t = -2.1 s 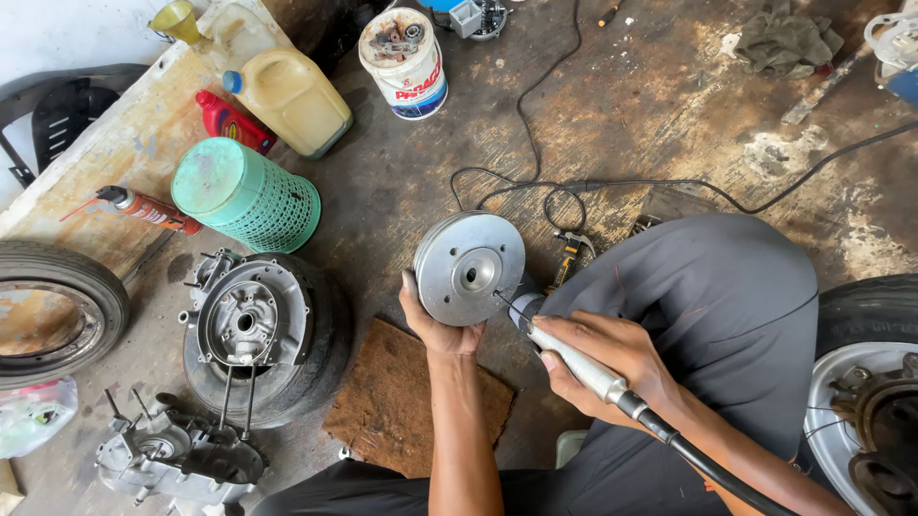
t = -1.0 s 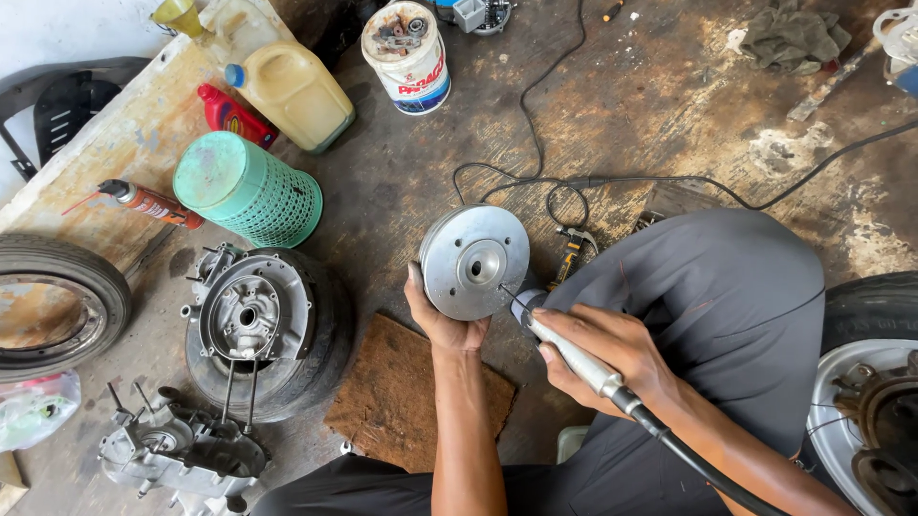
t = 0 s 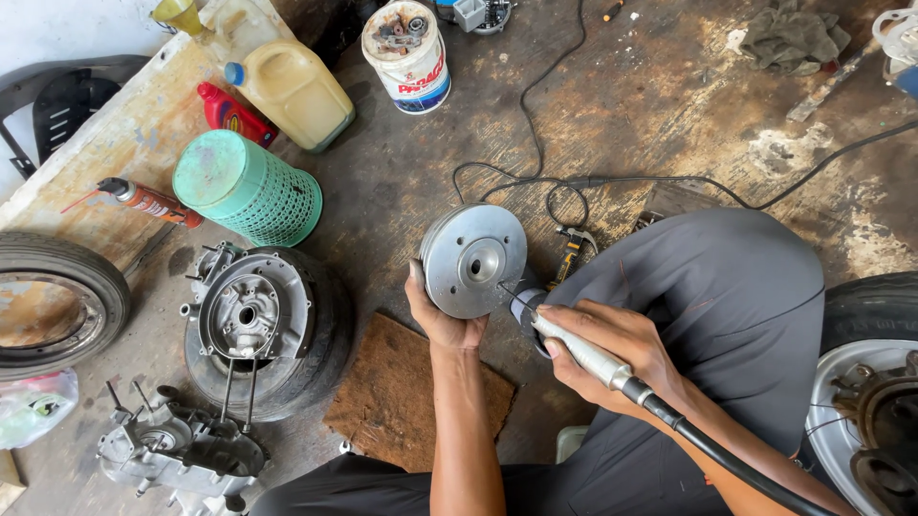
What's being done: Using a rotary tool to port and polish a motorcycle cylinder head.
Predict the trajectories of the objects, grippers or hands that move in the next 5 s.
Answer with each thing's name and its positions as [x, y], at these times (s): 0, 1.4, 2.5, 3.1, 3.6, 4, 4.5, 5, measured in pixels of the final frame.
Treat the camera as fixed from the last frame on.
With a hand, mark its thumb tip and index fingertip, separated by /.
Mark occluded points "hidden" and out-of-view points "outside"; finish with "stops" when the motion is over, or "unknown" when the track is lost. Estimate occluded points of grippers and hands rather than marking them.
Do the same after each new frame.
round finned aluminum cylinder head: [473, 261] [474, 262] [473, 266] [470, 267] [472, 266] [465, 263] [456, 264] [433, 270]
silver flex-shaft rotary tool: [585, 353] [589, 347] [581, 359] [581, 361] [576, 358] [601, 370] [621, 363] [648, 345]
left hand: [400, 260]/[443, 239] [406, 262]/[451, 238] [393, 268]/[442, 242] [393, 268]/[443, 243] [393, 271]/[443, 246] [392, 271]/[438, 246] [387, 270]/[433, 240] [359, 294]/[404, 256]
right hand: [551, 338]/[531, 309] [553, 331]/[537, 302] [551, 341]/[528, 308] [548, 346]/[525, 309] [545, 342]/[524, 307] [568, 356]/[558, 318] [579, 347]/[577, 309] [611, 334]/[598, 298]

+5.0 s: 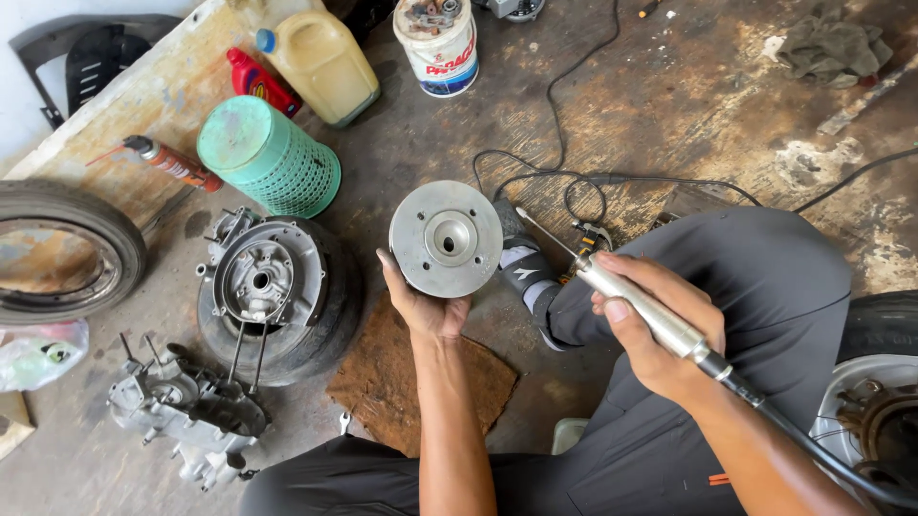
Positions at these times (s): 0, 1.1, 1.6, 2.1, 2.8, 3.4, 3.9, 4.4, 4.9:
round finned aluminum cylinder head: [446, 239] [365, 369] [332, 394] [353, 386] [368, 389] [365, 386] [371, 385] stops
silver flex-shaft rotary tool: [648, 311] [372, 305] [345, 280] [361, 318] [334, 315] [388, 384] [400, 392] stops
left hand: [373, 254]/[419, 224] [295, 407]/[352, 360] [276, 405]/[307, 417] [276, 409]/[353, 380] [323, 401]/[343, 381] [324, 409]/[342, 383] [328, 407]/[347, 383] [334, 402]/[354, 387] [337, 403]/[354, 387]
right hand: [613, 298]/[604, 264] [343, 307]/[323, 290] [319, 287]/[310, 268] [339, 321]/[324, 305] [315, 325]/[306, 311] [376, 401]/[351, 369] [388, 407]/[362, 378] [386, 409]/[359, 374] [378, 409]/[354, 375]

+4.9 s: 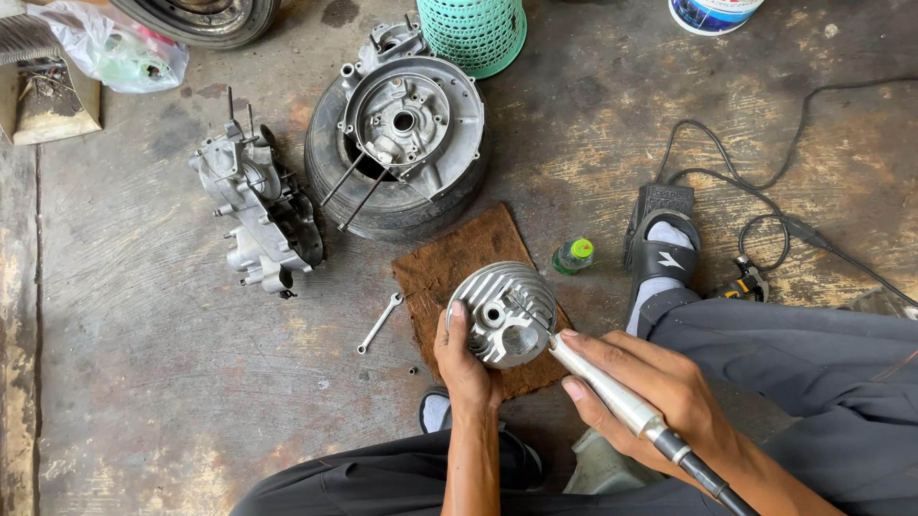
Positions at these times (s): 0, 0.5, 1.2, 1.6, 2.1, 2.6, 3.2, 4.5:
silver flex-shaft rotary tool: [610, 388] [598, 380] [595, 375] [591, 374] [591, 375] [590, 378] [584, 370] [575, 377]
right hand: [572, 389]/[565, 334] [567, 381]/[556, 330] [563, 375]/[554, 324] [562, 373]/[553, 325] [561, 373]/[552, 329] [560, 374]/[552, 330] [557, 363]/[540, 327] [549, 372]/[543, 329]

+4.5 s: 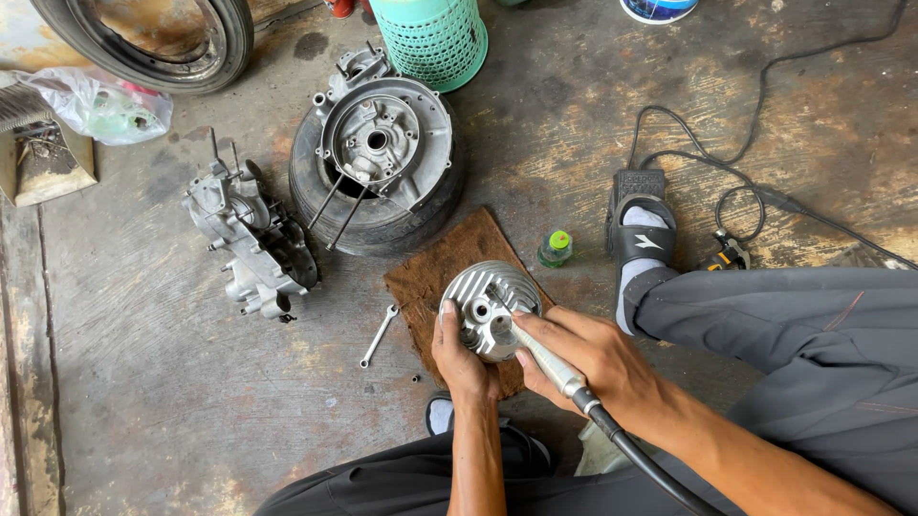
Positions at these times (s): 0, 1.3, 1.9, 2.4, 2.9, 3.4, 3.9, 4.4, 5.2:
right hand: [525, 359]/[514, 317] [528, 347]/[517, 318] stops

